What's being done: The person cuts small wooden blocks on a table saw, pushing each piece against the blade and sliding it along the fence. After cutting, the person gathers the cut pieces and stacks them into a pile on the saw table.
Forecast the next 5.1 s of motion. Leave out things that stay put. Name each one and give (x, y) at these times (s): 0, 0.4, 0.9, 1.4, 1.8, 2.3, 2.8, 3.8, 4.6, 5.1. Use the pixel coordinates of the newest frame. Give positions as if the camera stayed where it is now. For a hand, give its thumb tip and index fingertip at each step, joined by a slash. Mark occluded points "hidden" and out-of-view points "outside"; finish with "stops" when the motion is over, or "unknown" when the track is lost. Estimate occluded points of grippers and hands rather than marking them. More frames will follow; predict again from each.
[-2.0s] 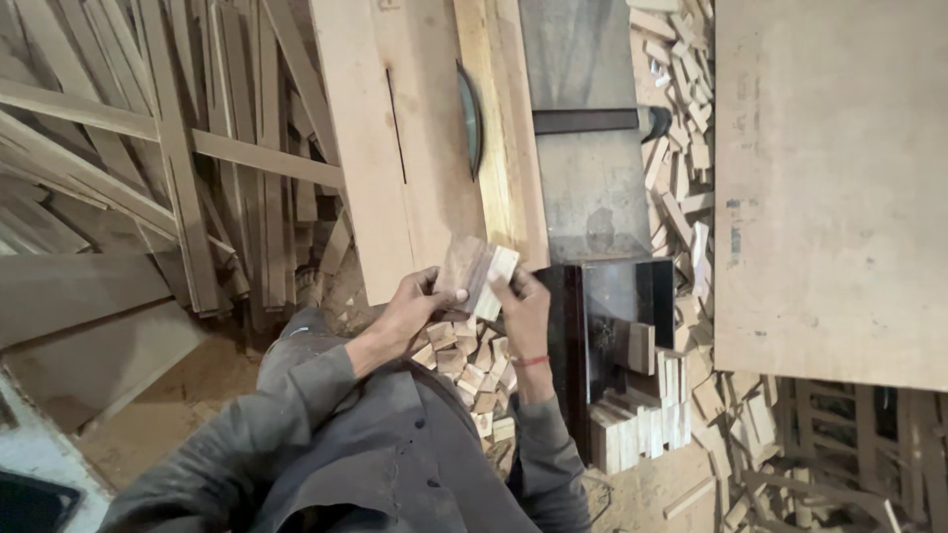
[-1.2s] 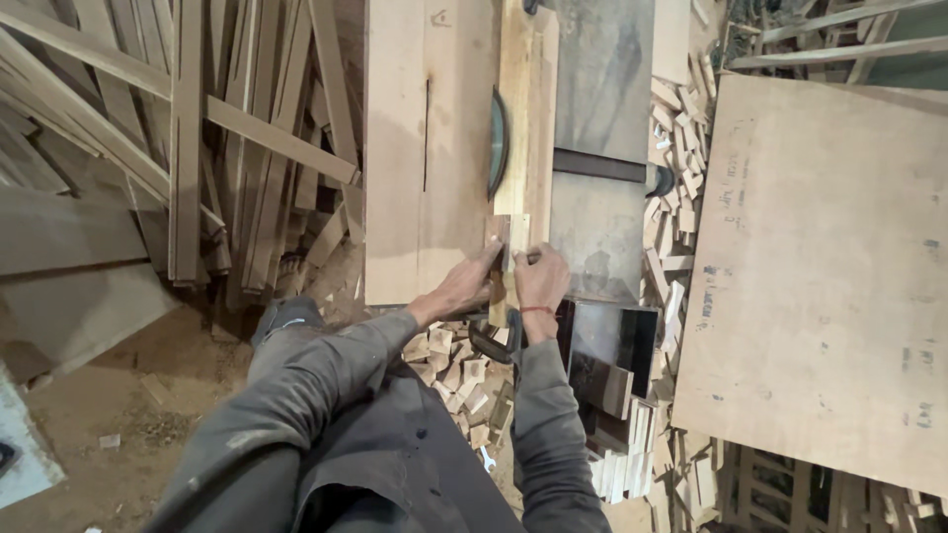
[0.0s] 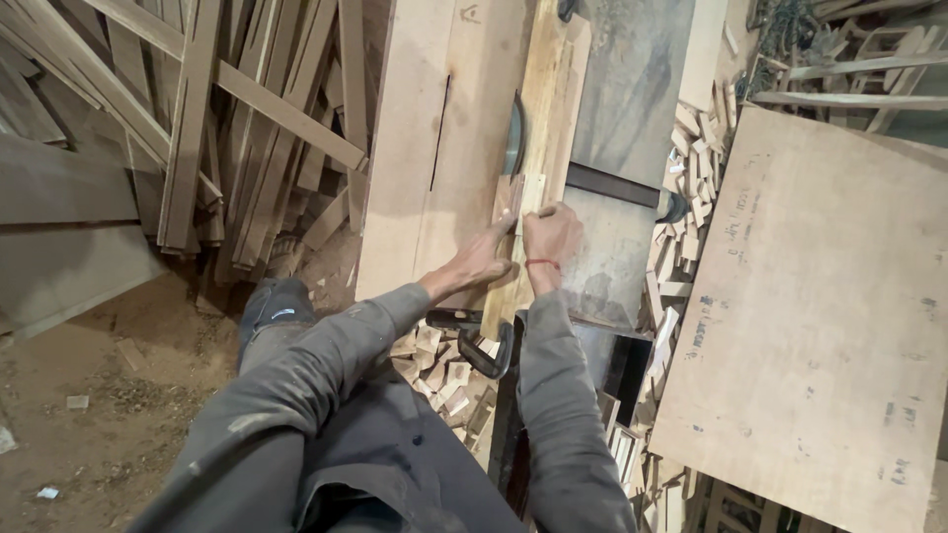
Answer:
two-tone wooden block: (518, 201) (524, 187) (527, 172) (540, 131) (487, 282) (477, 177) (480, 309) (511, 237) (521, 204) (523, 194)
left hand: (509, 259)/(516, 206) (517, 266)/(527, 219) (523, 261)/(533, 216) (426, 277)/(429, 232) (460, 288)/(460, 251) (461, 190)/(474, 178) (464, 301)/(471, 300) (510, 296)/(509, 244) (535, 263)/(529, 209) (537, 258)/(536, 201)
right hand: (534, 211)/(538, 210) (540, 195)/(546, 192) (545, 180)/(548, 177) (541, 131)/(555, 135) (520, 298)/(522, 288) (489, 361)/(500, 345) (487, 331)/(495, 319) (515, 248)/(530, 254) (528, 211)/(541, 211) (534, 199)/(546, 199)

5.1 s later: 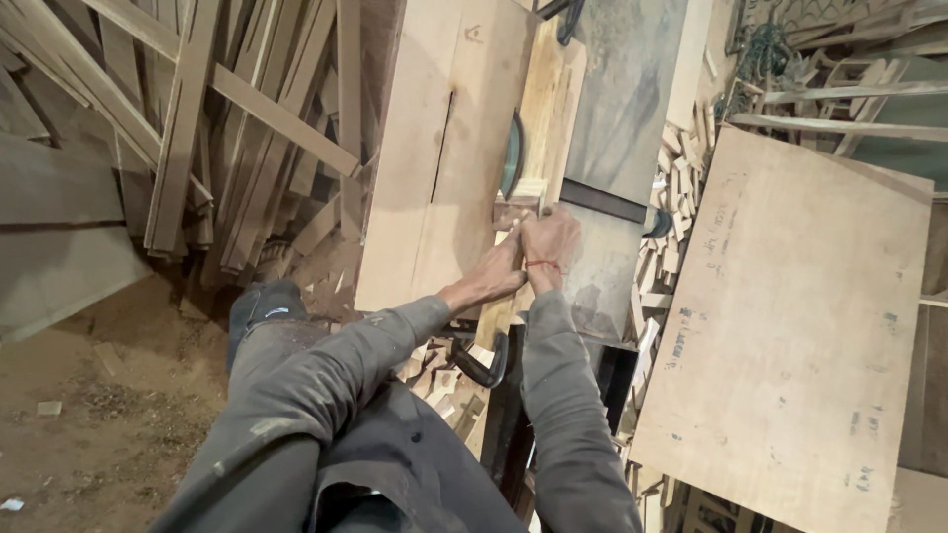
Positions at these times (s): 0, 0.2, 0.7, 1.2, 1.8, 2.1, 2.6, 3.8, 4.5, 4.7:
two-tone wooden block: (520, 204) (520, 200) (524, 192) (559, 199) (468, 208) (460, 314) (499, 287) (513, 227) (522, 203) (522, 199)
left hand: (532, 266)/(532, 212) (535, 261)/(532, 208) (543, 248)/(540, 200) (512, 260)/(519, 228) (451, 217)/(459, 203) (447, 321)/(453, 312) (456, 308)/(464, 280) (512, 290)/(517, 239) (529, 264)/(528, 205) (525, 266)/(531, 208)
right hand: (530, 210)/(541, 210) (530, 205)/(541, 209) (526, 192)/(540, 193) (563, 207)/(578, 208) (477, 351)/(487, 333) (428, 390)/(429, 369) (509, 295)/(518, 291) (530, 229)/(534, 234) (540, 200)/(541, 203) (538, 198)/(541, 201)

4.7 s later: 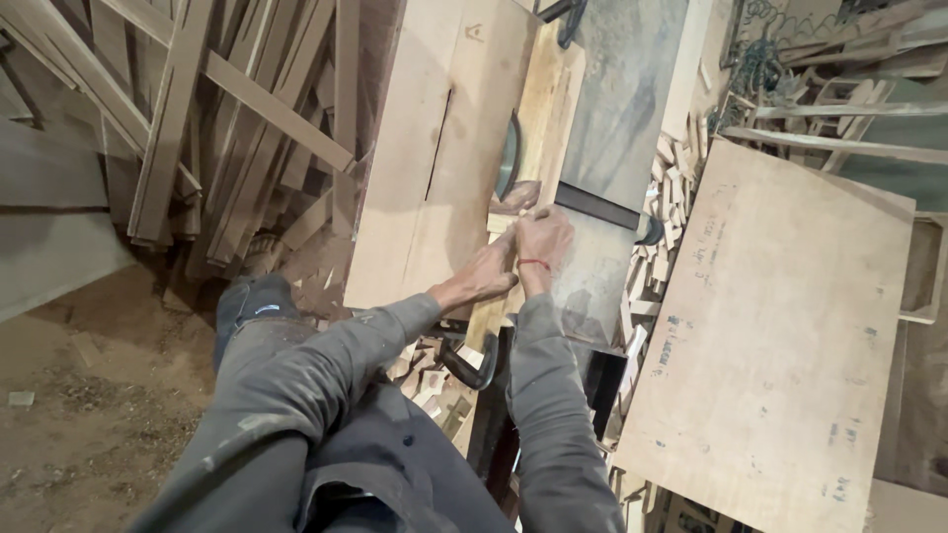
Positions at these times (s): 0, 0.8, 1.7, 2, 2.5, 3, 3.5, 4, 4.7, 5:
two-tone wooden block: (514, 206) (523, 177) (395, 302) (422, 503) hidden hidden hidden hidden hidden hidden
three-stripe wooden block: (572, 431) (572, 431) (572, 431) (573, 428) (543, 421) (488, 414) (454, 389) (450, 383) (438, 379) (429, 393)
left hand: (514, 274)/(523, 215) (520, 261)/(529, 217) (371, 326)/(383, 317) (396, 490)/(425, 460) (438, 387)/(453, 369) (443, 410)/(481, 397) (431, 373)/(433, 353) (418, 360)/(423, 366) (405, 381)/(414, 359) (389, 372)/(411, 359)
right hand: (531, 206)/(533, 209) (530, 175)/(539, 176) (461, 415)/(470, 404) (568, 433)/(585, 434) (556, 446)/(549, 432) (489, 430)/(513, 402) (481, 402)/(482, 382) (463, 406)/(473, 372) (441, 401)/(457, 379) (436, 409)/(457, 396)

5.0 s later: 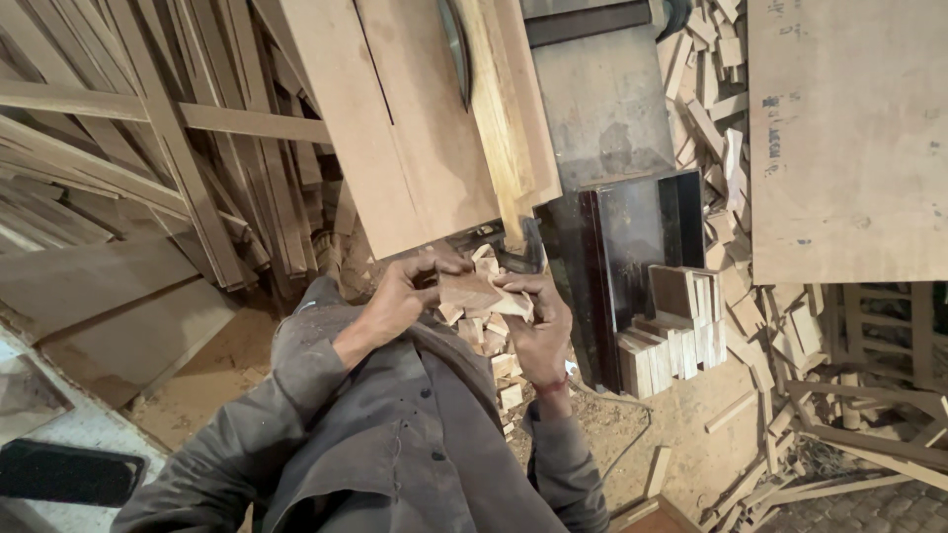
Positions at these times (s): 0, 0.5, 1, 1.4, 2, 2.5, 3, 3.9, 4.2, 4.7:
three-stripe wooden block: (483, 295) (480, 286) (469, 244) (458, 251) (463, 282) (458, 285) (452, 261) (476, 247) (491, 200) (495, 137)
left hand: (445, 292)/(459, 273) (443, 285)/(455, 266) (442, 266)/(440, 246) (437, 264)/(450, 257) (449, 281)/(456, 257) (442, 280)/(447, 257) (429, 262)/(444, 259) (453, 245)/(458, 241) (469, 215)/(473, 215) (513, 184)/(502, 134)
right hand: (496, 305)/(509, 285) (500, 298)/(521, 276) (493, 257)/(496, 242) (481, 262)/(485, 242) (490, 254)/(488, 252) (499, 251)/(483, 254) (478, 291)/(484, 266) (500, 247)/(496, 223) (498, 214)/(505, 197) (503, 137)/(522, 133)

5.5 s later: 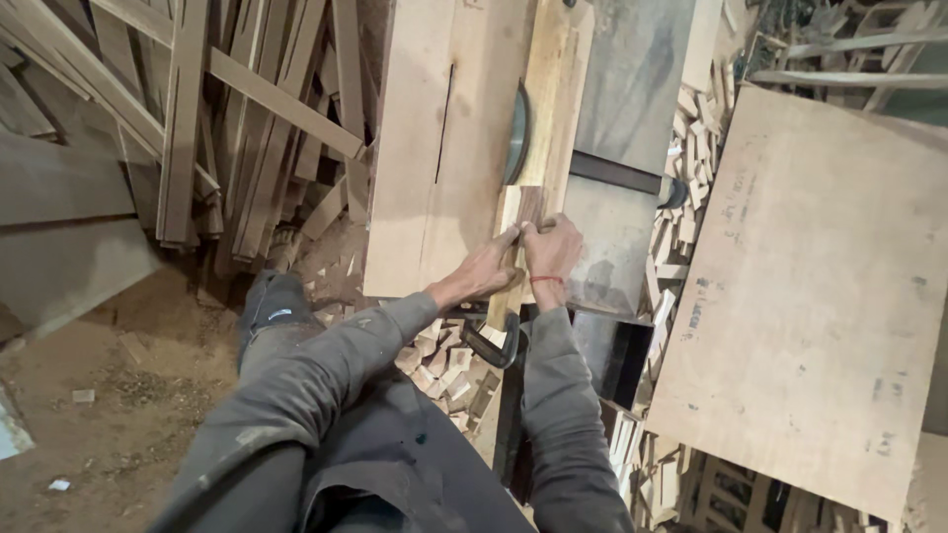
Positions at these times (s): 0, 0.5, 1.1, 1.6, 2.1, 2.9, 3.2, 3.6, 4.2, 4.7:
three-stripe wooden block: (520, 212) (525, 194) (526, 185) (528, 170) (529, 157) (577, 173) (500, 283) (442, 256) (457, 296) (481, 305)
left hand: (516, 270)/(518, 221) (523, 250)/(527, 199) (525, 262)/(529, 209) (531, 248)/(533, 189) (540, 261)/(542, 216) (406, 262)/(415, 249) (462, 249)/(471, 216) (421, 257)/(429, 246) (446, 292)/(448, 284) (454, 292)/(462, 286)
right hand: (525, 223)/(541, 225) (529, 203)/(544, 207) (535, 190)/(547, 193) (536, 173)/(550, 175) (541, 158)/(551, 162) (596, 191)/(609, 186) (524, 304)/(524, 290) (462, 319)/(477, 298) (435, 372)/(435, 360) (508, 315)/(515, 297)

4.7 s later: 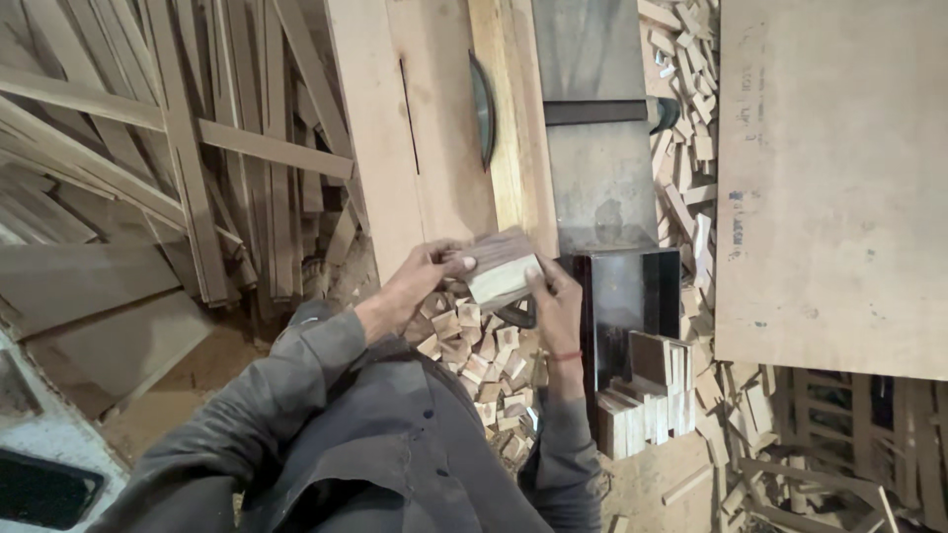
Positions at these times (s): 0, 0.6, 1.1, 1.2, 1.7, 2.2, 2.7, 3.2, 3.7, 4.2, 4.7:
three-stripe wooden block: (499, 268) (518, 210) (513, 202) (514, 198) (514, 168) (513, 146) (509, 134) (503, 113) (528, 78) (463, 213) (481, 268)
left hand: (470, 263)/(477, 257) (496, 235)/(500, 202) (518, 250)/(512, 216) (526, 248)/(516, 206) (523, 224)/(516, 184) (530, 202)/(519, 160) (534, 207)/(526, 153) (540, 190)/(525, 141) (455, 284)/(469, 248) (442, 222)/(452, 201) (469, 259)/(472, 255)
right hand: (526, 269)/(528, 251) (528, 211)/(540, 201) (520, 204)/(534, 206) (521, 199)/(534, 201) (521, 172)/(536, 172) (526, 147)/(533, 145) (523, 132)/(532, 132) (516, 105)/(522, 105) (532, 73)/(552, 72) (512, 277)/(519, 253) (522, 304)/(531, 287)

